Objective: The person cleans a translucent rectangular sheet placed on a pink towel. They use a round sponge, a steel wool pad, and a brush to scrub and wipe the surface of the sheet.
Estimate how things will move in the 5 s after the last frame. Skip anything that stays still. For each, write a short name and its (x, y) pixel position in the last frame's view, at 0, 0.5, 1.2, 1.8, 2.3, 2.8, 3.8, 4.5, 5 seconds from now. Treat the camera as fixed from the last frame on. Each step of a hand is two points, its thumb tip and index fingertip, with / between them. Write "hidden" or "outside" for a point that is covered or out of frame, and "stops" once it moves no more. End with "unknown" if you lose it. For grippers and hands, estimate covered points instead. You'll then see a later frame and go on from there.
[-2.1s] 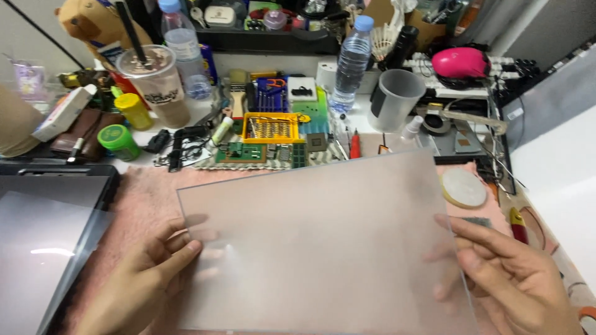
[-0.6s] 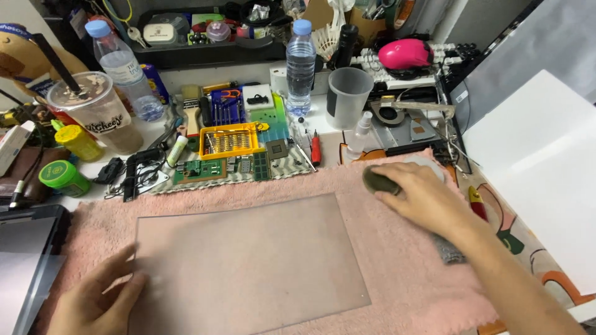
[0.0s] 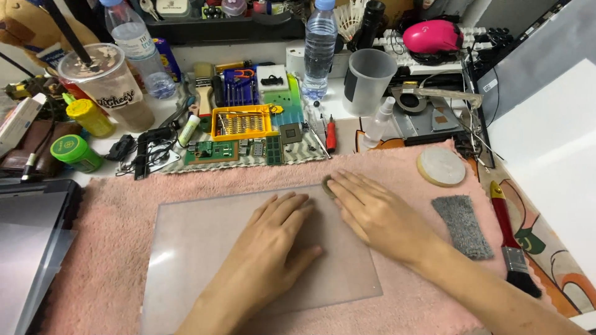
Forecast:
translucent rectangular sheet: (261, 259) (261, 259) (264, 253) (300, 240) (317, 241) (332, 242) hidden (286, 264) (286, 264)
dark olive round sponge: (339, 188) (353, 256) (395, 162) hidden hidden hidden (391, 166) stops
gray steel-wool-like cloth pad: (462, 226) (462, 226) (462, 226) (462, 226) (462, 226) (462, 226) (462, 226) (197, 273) (181, 244)
left hand: (321, 251)/(313, 206) (320, 244)/(309, 203) (167, 254)/(155, 240) (177, 263)/(191, 229) stops
right hand: (340, 211)/(326, 182) (393, 290)/(343, 256) (383, 200)/(374, 181) (430, 214)/(420, 192) (450, 228)/(432, 201) (462, 227)/(447, 201) (459, 219)/(467, 198) (268, 221)/(276, 209) (241, 207)/(249, 200)

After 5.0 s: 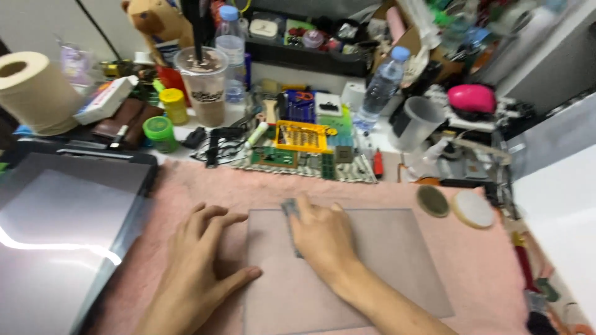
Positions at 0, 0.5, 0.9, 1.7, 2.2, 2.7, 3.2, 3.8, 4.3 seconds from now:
gray steel-wool-like cloth pad: (295, 226) (426, 221) (286, 253) (430, 250) (253, 311) (461, 283) (419, 313) (426, 321) (399, 306)
left hand: (258, 274)/(244, 219) (258, 274)/(246, 231) (264, 306)/(250, 216) (264, 301)/(263, 240) (249, 253)/(263, 238) (246, 253)/(257, 234) (379, 308)/(370, 276) (378, 311)/(377, 284) (349, 277)/(349, 266)
right hand: (292, 212)/(299, 207) (416, 211)/(430, 209) (277, 224)/(280, 217) (429, 237)/(437, 230) (244, 284)/(251, 274) (446, 267)/(456, 266) (393, 300)/(408, 273) (401, 306)/(395, 293) (385, 302)/(379, 299)

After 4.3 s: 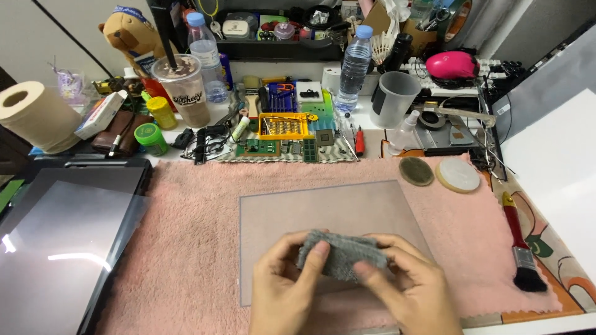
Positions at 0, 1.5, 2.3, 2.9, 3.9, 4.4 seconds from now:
gray steel-wool-like cloth pad: (342, 256) (259, 186) (243, 291) (267, 292) (311, 191) (325, 188)
left hand: (325, 246)/(327, 237) (244, 238)/(222, 188) (238, 219)/(246, 201) (251, 233)/(253, 214) (274, 234)/(273, 223) (290, 246)/(279, 216)
right hand: (362, 266)/(359, 265) (254, 184)/(255, 178) (250, 284)/(253, 281) (274, 290)/(289, 296) (310, 203)/(307, 193) (320, 202)/(325, 193)

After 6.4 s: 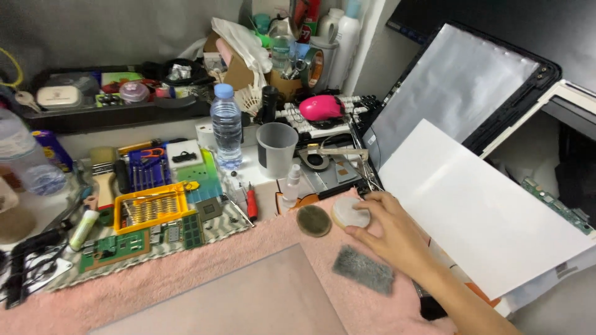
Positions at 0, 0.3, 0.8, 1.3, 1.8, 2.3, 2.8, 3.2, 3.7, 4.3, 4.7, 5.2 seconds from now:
white and yellow round sponge: (351, 214) (350, 212) outside outside outside outside outside outside outside (215, 325) (236, 313) (281, 284)
right hand: (349, 232)/(354, 209) (340, 224)/(345, 193) outside outside outside outside outside outside outside outside/(204, 331) (258, 324)/(227, 320) (292, 295)/(265, 286)

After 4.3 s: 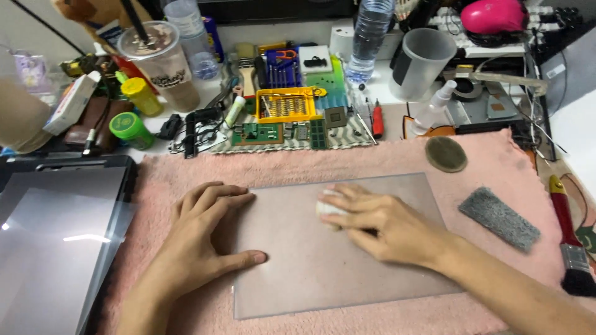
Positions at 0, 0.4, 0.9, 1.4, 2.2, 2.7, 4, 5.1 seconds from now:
white and yellow round sponge: (334, 208) (353, 206) (398, 196) (394, 198) (413, 228) (363, 210) (263, 232) (292, 277)
left hand: (263, 261)/(253, 199) (260, 262)/(250, 199) (257, 259)/(248, 198) (253, 260)/(245, 198) (256, 264)/(249, 200) (258, 270)/(255, 218) (257, 304)/(254, 208) (252, 243)/(253, 210)
right hand: (345, 230)/(317, 214) (365, 224)/(339, 212) (401, 212)/(376, 196) (402, 217)/(378, 199) (418, 244)/(395, 224) (375, 233)/(353, 221) (274, 262)/(254, 249) (300, 302)/(275, 285)

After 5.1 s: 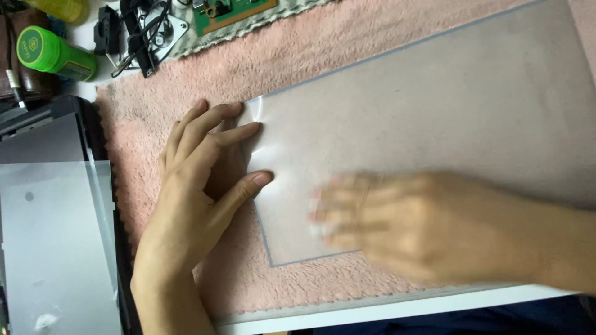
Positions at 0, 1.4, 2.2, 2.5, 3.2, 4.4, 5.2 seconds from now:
white and yellow round sponge: (331, 214) (573, 112) (272, 239) (465, 185) (259, 199) (470, 93) (355, 113)
right hand: (347, 245)/(310, 228) (584, 150)/(531, 144) (296, 265)/(250, 257) (479, 213)/(438, 189) (309, 227)/(238, 217) (488, 123)/(436, 98) (380, 141)/(332, 126)

